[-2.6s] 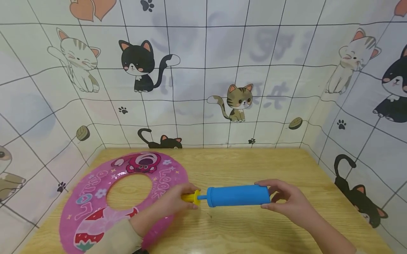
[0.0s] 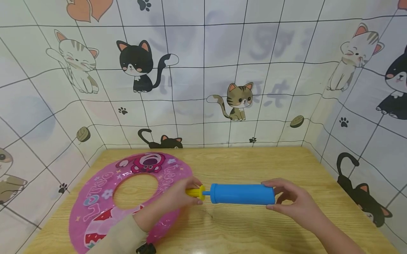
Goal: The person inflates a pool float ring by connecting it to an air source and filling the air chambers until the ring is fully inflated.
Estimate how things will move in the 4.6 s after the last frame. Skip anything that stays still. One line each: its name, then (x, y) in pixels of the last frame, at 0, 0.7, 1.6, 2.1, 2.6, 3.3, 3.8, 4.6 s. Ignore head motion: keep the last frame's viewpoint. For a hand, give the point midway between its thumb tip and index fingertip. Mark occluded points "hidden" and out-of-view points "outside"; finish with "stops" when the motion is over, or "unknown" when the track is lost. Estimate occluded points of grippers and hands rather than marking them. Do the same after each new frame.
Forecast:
blue hand air pump with yellow nozzle: (235, 194) (264, 193) (227, 192) (233, 193) (253, 192) (238, 190) (224, 194) (242, 193)
pink inflatable swim ring: (115, 212) (108, 208) (115, 211) (112, 209) (104, 206) (108, 207) (113, 209) (106, 205)
left hand: (205, 194) (194, 190) (205, 191) (202, 192) (188, 191) (196, 189) (203, 193) (195, 194)
right hand: (268, 194) (302, 192) (259, 193) (264, 194) (287, 191) (269, 190) (253, 193) (274, 195)

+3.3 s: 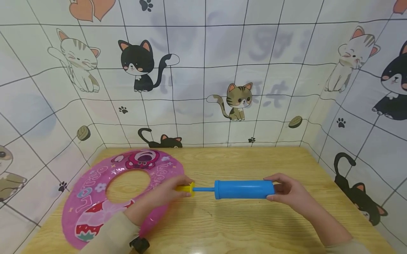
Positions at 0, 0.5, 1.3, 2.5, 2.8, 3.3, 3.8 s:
blue hand air pump with yellow nozzle: (237, 189) (223, 192) (241, 192) (229, 189) (222, 191) (228, 191) (244, 190)
left hand: (196, 188) (203, 191) (195, 193) (197, 190) (201, 192) (201, 192) (186, 188)
right hand: (268, 188) (252, 192) (273, 193) (259, 190) (252, 191) (258, 193) (276, 193)

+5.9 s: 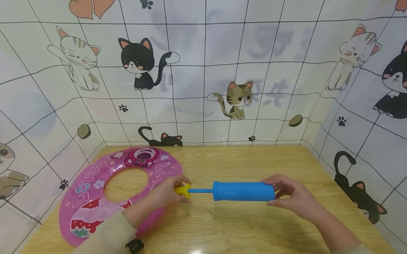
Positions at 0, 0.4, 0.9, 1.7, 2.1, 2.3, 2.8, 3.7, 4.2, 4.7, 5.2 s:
blue hand air pump with yellow nozzle: (237, 191) (252, 193) (242, 195) (213, 197) (219, 191) (229, 192) (252, 193) (216, 188) (212, 171) (215, 160) (234, 161)
pink inflatable swim ring: (106, 202) (104, 201) (103, 202) (106, 204) (106, 204) (105, 202) (103, 201) (105, 200) (110, 201) (114, 197) (107, 198)
left hand: (193, 192) (188, 192) (187, 195) (195, 199) (195, 193) (192, 192) (189, 194) (192, 191) (196, 178) (198, 166) (193, 168)
right hand: (268, 192) (286, 193) (275, 198) (242, 197) (248, 192) (259, 191) (289, 192) (245, 186) (239, 165) (242, 151) (260, 156)

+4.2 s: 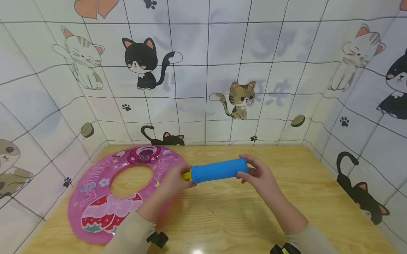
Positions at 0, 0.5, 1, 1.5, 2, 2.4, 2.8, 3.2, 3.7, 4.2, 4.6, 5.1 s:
blue hand air pump with yellow nozzle: (214, 171) (217, 160) (236, 160) (252, 164) (243, 163) (223, 163) (220, 162) (238, 160) (249, 162) (226, 163) (219, 164) (244, 162)
left hand: (198, 177) (200, 166) (195, 167) (194, 169) (198, 166) (201, 166) (200, 165) (192, 164) (192, 164) (200, 165) stops
right hand: (242, 165) (244, 151) (262, 156) (284, 161) (271, 161) (250, 160) (248, 158) (268, 156) (278, 157) (253, 158) (246, 159) (274, 157)

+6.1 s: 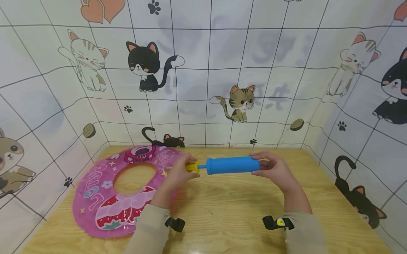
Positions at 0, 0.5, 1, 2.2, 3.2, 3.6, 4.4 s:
blue hand air pump with yellow nozzle: (228, 165) (225, 165) (253, 164) (225, 170) (261, 174) (241, 175) (226, 180)
left hand: (201, 168) (203, 168) (200, 167) (207, 172) (197, 176) (198, 175) (205, 179)
right hand: (255, 164) (253, 164) (285, 163) (253, 169) (294, 173) (272, 174) (256, 180)

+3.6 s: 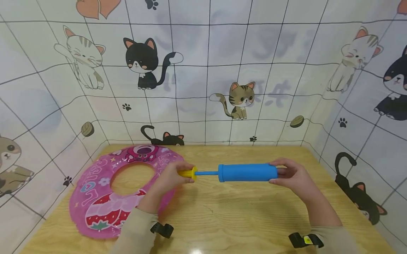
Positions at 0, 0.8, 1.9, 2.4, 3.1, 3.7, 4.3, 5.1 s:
blue hand air pump with yellow nozzle: (241, 173) (226, 178) (248, 182) (224, 180) (242, 185) (245, 184) (219, 181) (248, 185)
left hand: (198, 173) (205, 177) (195, 181) (201, 180) (194, 184) (190, 182) (198, 182) (195, 183)
right hand: (272, 172) (256, 178) (282, 183) (254, 181) (277, 189) (281, 187) (249, 183) (284, 187)

